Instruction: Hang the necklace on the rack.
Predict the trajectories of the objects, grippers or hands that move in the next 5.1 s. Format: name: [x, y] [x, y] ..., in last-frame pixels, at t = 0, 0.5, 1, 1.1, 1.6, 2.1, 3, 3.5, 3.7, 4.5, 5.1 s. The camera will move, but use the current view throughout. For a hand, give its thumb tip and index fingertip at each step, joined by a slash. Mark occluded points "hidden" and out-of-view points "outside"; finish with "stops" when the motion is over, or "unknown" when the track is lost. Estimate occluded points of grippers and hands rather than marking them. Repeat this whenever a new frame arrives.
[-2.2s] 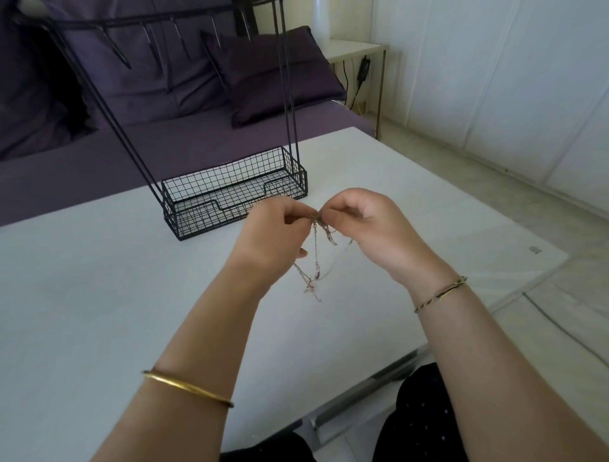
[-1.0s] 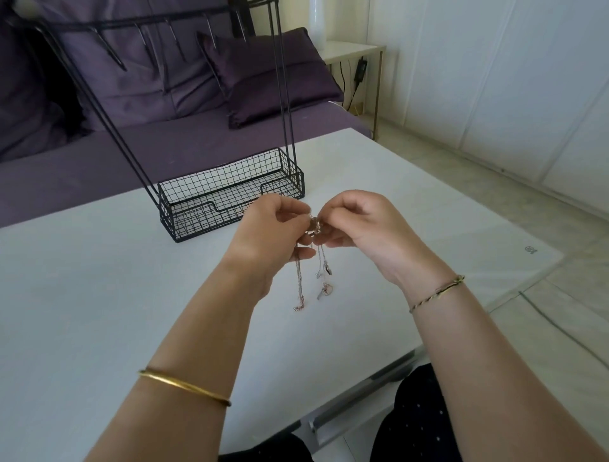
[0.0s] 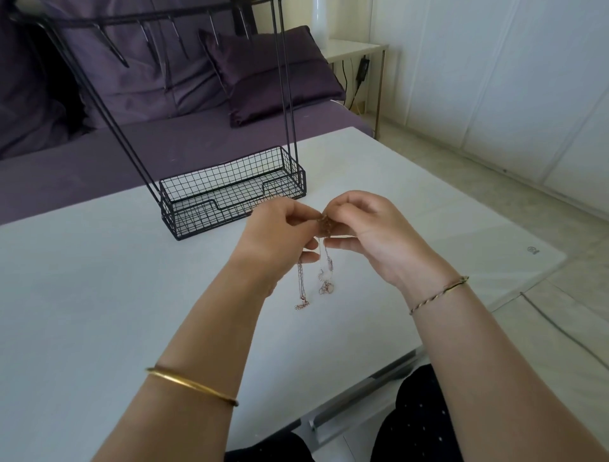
tangled rose-gold necklace chains: [322, 248] [319, 249] [321, 249] [319, 244] [324, 247] [321, 243] [326, 242] [321, 242] [326, 244] [331, 236] [322, 248]
left hand: [317, 224]/[322, 219] [306, 211]/[313, 210] [300, 212]/[310, 219] [303, 210]/[313, 212] [310, 213]/[318, 209] [298, 208]/[315, 207] [299, 217]/[314, 217] [282, 212]/[295, 205] [286, 211]/[294, 211] [326, 230]/[329, 237] [322, 212]/[319, 215]
right hand: [327, 213]/[324, 217] [321, 227]/[319, 230] [324, 230]/[322, 236] [327, 221]/[324, 225] [331, 223]/[329, 229] [331, 215]/[330, 218] [335, 200]/[336, 203] [330, 212]/[332, 213] [330, 202]/[333, 204] [342, 200]/[338, 201] [323, 207]/[326, 204]

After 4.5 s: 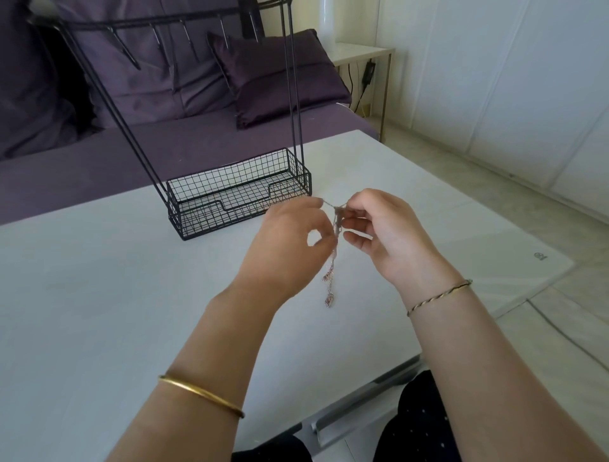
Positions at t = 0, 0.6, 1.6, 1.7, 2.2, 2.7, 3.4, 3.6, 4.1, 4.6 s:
tangled rose-gold necklace chains: [337, 238] [328, 251] [313, 245] [311, 245] [309, 252] [320, 251] [314, 248] [316, 238] [330, 243] [321, 249]
left hand: [332, 233]/[335, 240] [328, 215]/[325, 217] [306, 209]/[312, 215] [306, 207]/[311, 214] [304, 209]/[302, 220] [312, 219]/[316, 223] [290, 211]/[300, 218] [294, 206]/[305, 212] [299, 228]/[305, 217] [282, 224]/[300, 219]
right hand: [348, 203]/[344, 204] [329, 209]/[333, 207] [322, 210]/[317, 209] [318, 212]/[311, 213] [312, 219]/[307, 224] [320, 217]/[320, 218] [327, 226]/[325, 226] [335, 213]/[332, 216] [337, 209]/[336, 206] [320, 226]/[320, 228]

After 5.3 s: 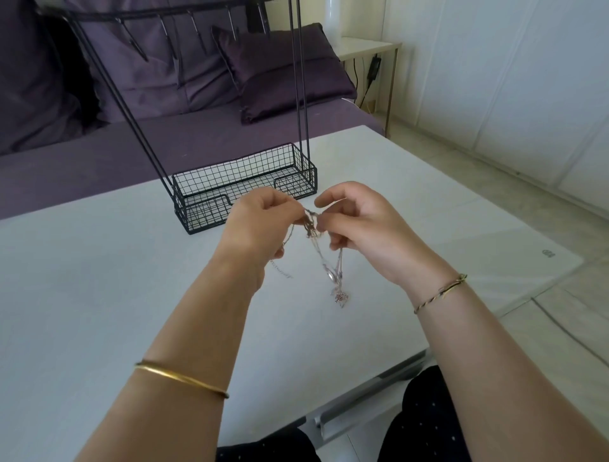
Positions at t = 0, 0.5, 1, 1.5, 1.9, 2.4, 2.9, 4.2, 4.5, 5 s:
tangled rose-gold necklace chains: [318, 244] [272, 227] [310, 241] [306, 243] [314, 237] [319, 241] [318, 241] [318, 259] [319, 263] [314, 262]
left hand: [299, 209]/[302, 208] [254, 201]/[261, 199] [304, 221]/[308, 228] [304, 211]/[306, 214] [303, 212]/[303, 207] [291, 219]/[321, 223] [313, 207]/[315, 212] [318, 218]/[327, 214] [323, 221]/[326, 221] [313, 218]/[321, 219]
right hand: [320, 219]/[316, 206] [360, 211]/[351, 215] [374, 205]/[367, 201] [321, 217]/[321, 217] [327, 212]/[322, 200] [351, 197]/[347, 180] [349, 207]/[331, 198] [332, 210]/[331, 219] [333, 209]/[331, 210] [318, 219]/[320, 219]

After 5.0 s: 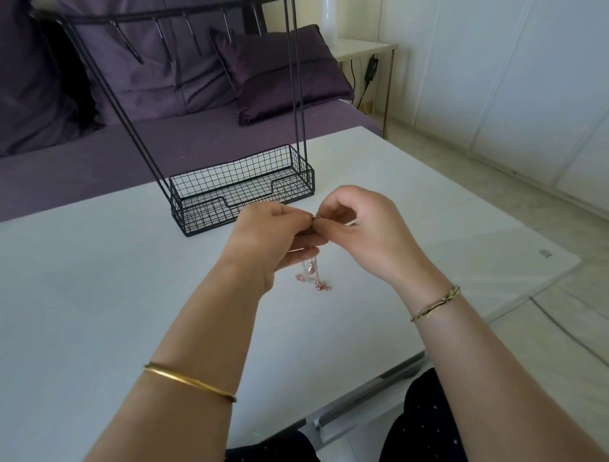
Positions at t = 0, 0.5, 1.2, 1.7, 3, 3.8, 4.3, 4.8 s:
tangled rose-gold necklace chains: [311, 265] [319, 251] [338, 251] [331, 250] [321, 253] [320, 251] [324, 253] [325, 249]
left hand: [310, 220]/[317, 221] [312, 221]/[311, 221] [317, 226]/[325, 227] [332, 226]/[327, 221] [312, 215]/[319, 216] [310, 217]/[316, 219] [317, 231]/[322, 230] [313, 223]/[314, 223]
right hand: [315, 221]/[316, 221] [332, 221]/[338, 217] [342, 216]/[335, 206] [343, 219]/[328, 209] [329, 229]/[322, 231] [323, 231]/[323, 232] [331, 214]/[328, 215] [329, 220]/[327, 219]

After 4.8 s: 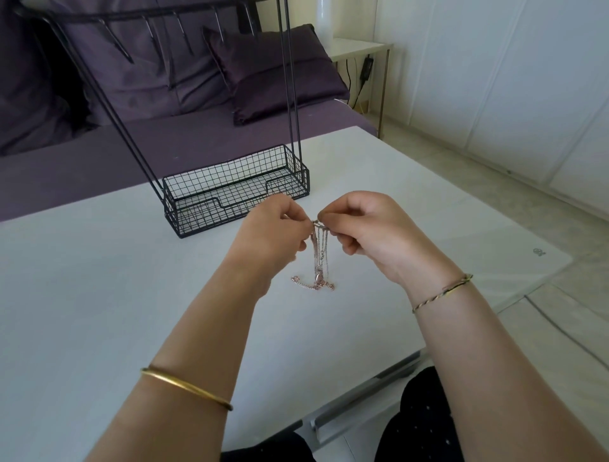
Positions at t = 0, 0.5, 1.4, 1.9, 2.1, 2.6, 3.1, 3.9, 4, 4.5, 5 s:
tangled rose-gold necklace chains: [320, 250] [320, 250] [329, 244] [324, 244] [327, 244] [340, 240] [337, 243] [322, 247] [322, 245] [305, 249] [309, 242]
left hand: [307, 223]/[308, 223] [314, 223]/[316, 226] [289, 211]/[287, 204] [278, 206]/[287, 203] [281, 208]/[290, 203] [288, 214]/[300, 199] [330, 220]/[330, 224] [317, 212]/[313, 217] [309, 213]/[308, 216] [302, 215]/[317, 202] [318, 220]/[326, 209]
right hand: [323, 221]/[321, 220] [331, 210]/[326, 207] [340, 208]/[334, 208] [335, 217]/[330, 214] [334, 213]/[328, 211] [340, 204]/[336, 202] [337, 202]/[332, 201] [333, 206]/[326, 205] [333, 207]/[326, 205] [335, 213]/[331, 201] [349, 198]/[339, 190]

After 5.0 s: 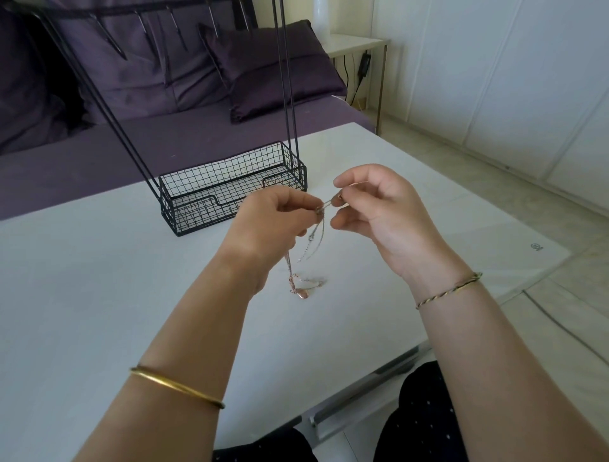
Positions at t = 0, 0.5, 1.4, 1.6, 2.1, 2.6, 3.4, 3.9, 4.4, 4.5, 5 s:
tangled rose-gold necklace chains: [306, 238] [313, 239] [313, 236] [305, 249] [312, 242] [330, 232] [332, 238] [329, 242] [325, 251] [322, 249] [313, 252]
left hand: [315, 217]/[323, 205] [311, 212]/[315, 199] [306, 203]/[305, 199] [306, 202]/[304, 198] [309, 210]/[319, 200] [314, 201]/[326, 199] [327, 203]/[344, 198] [326, 202]/[336, 204] [329, 202]/[331, 201] [324, 204]/[329, 203] [319, 206]/[326, 213]
right hand: [346, 194]/[336, 186] [320, 215]/[316, 207] [323, 203]/[319, 198] [324, 203]/[316, 205] [323, 211]/[321, 211] [331, 210]/[333, 212] [342, 200]/[342, 205] [341, 207]/[345, 213] [344, 203]/[341, 209] [344, 200]/[340, 205] [323, 204]/[322, 205]

